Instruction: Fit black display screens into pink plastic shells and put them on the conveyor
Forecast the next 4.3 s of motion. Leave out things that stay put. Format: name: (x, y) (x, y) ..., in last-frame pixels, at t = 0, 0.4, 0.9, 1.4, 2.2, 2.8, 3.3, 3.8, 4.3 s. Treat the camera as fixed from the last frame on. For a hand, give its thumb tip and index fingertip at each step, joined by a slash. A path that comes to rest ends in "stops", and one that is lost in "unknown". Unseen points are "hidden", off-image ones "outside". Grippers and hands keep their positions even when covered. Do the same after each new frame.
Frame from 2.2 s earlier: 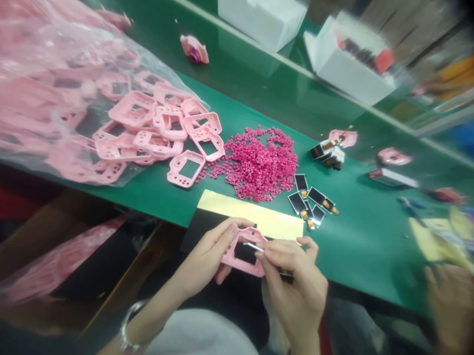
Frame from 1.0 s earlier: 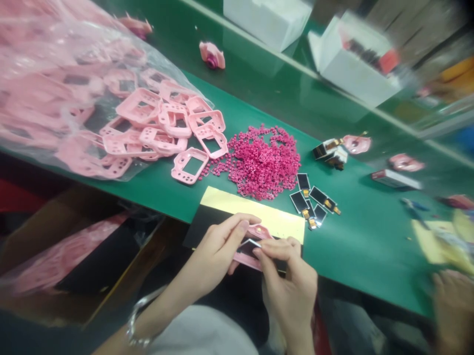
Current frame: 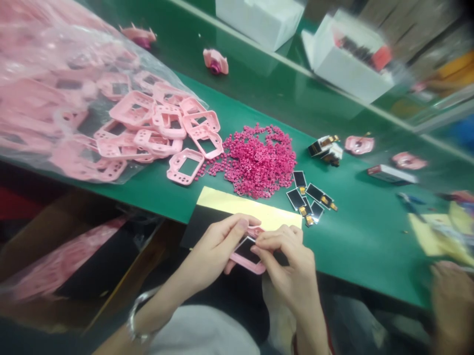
pink plastic shell: (248, 249) (256, 248) (253, 232) (248, 235) (229, 211) (221, 206) (226, 209) (214, 203) (222, 197)
black display screen: (248, 249) (254, 246) (258, 233) (252, 237) (231, 211) (223, 207) (228, 208) (217, 201) (224, 197)
small magenta button piece: hidden hidden hidden hidden hidden hidden (248, 215) (211, 217) hidden
left hand: (250, 220)/(258, 227) (253, 218)/(258, 226) (247, 214)/(244, 214) (244, 225)/(245, 229) (222, 207)/(229, 206) (218, 202)/(228, 200) (223, 207)/(239, 201) (209, 201)/(215, 191) (216, 194)/(223, 188)
right hand: (255, 245)/(258, 254) (256, 241)/(257, 252) (265, 241)/(273, 220) (261, 234)/(250, 219) (266, 203)/(263, 195) (265, 195)/(261, 194) (258, 223)/(251, 214) (255, 237)/(244, 229) (263, 232)/(254, 228)

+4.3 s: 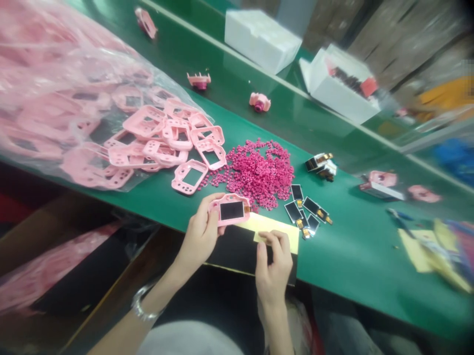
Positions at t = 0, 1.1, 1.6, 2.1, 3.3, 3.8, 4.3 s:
pink plastic shell: (230, 210) (250, 235) (354, 255) (362, 258) stops
black display screen: (232, 210) (250, 235) (352, 254) (362, 259) stops
pink plastic shell: (190, 177) (190, 177) (190, 177) (178, 187) (240, 256) (244, 250) (238, 262)
black display screen: (294, 212) (294, 212) (294, 212) (291, 210) (240, 259) (250, 252) (246, 263)
left hand: (219, 205)/(225, 199) (238, 223)/(244, 214) (180, 184)/(175, 191) (184, 191)/(178, 185) (241, 235)/(248, 239) (252, 237)/(248, 234) (243, 245)/(244, 247)
right hand: (263, 244)/(254, 239) (264, 230)/(268, 217) (357, 256)/(363, 256) (291, 214)/(294, 206) (253, 262)/(246, 260) (262, 244)/(259, 225) (256, 253)/(247, 237)

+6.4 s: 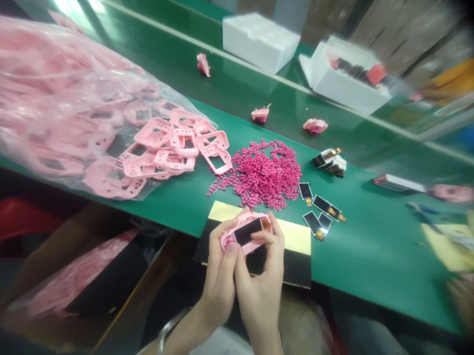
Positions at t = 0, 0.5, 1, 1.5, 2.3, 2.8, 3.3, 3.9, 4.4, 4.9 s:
pink plastic shell: (246, 233) (235, 210) (257, 236) (256, 237) (258, 242) (367, 251) (383, 257) stops
black display screen: (248, 232) (238, 210) (258, 237) (256, 238) (259, 242) (366, 251) (384, 257) stops
pink plastic shell: (216, 159) (216, 159) (216, 159) (216, 159) (216, 159) (216, 159) (209, 170) (252, 247) (256, 250) (257, 255)
black display screen: (313, 223) (313, 223) (313, 223) (313, 223) (313, 223) (313, 223) (319, 218) (272, 254) (257, 254) (259, 259)
left hand: (232, 240)/(237, 225) (223, 207)/(226, 201) (247, 223)/(255, 219) (245, 223)/(254, 219) (247, 228)/(255, 227) (213, 149)/(212, 148) (215, 174)/(218, 173) (248, 227)/(254, 222) (252, 230)/(261, 233) (254, 230)/(261, 234)
right hand: (238, 244)/(248, 243) (255, 248)/(255, 239) (263, 241)/(257, 244) (262, 243)/(257, 246) (265, 234)/(264, 226) (371, 253)/(395, 257) (322, 223)/(318, 216) (290, 259)/(284, 250) (272, 261)/(265, 254) (273, 261)/(265, 254)

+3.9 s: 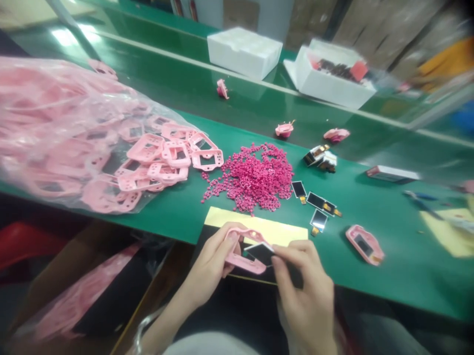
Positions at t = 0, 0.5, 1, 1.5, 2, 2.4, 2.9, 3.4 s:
pink plastic shell: (246, 249) (249, 252) (251, 256) (244, 247) (241, 256) (245, 256) (232, 248) (221, 229)
black display screen: (261, 253) (248, 255) (250, 260) (248, 248) (247, 257) (250, 256) (234, 247) (221, 229)
left hand: (239, 230)/(247, 225) (242, 232)/(253, 234) (244, 232)/(254, 236) (250, 234)/(245, 235) (240, 243)/(236, 246) (240, 245)/(245, 242) (223, 234)/(227, 232) (205, 218)/(215, 217)
right hand: (280, 257)/(274, 249) (265, 261)/(256, 255) (266, 262)/(257, 255) (257, 247)/(252, 237) (258, 244)/(250, 230) (245, 247)/(248, 235) (247, 227)/(241, 222) (257, 207)/(253, 207)

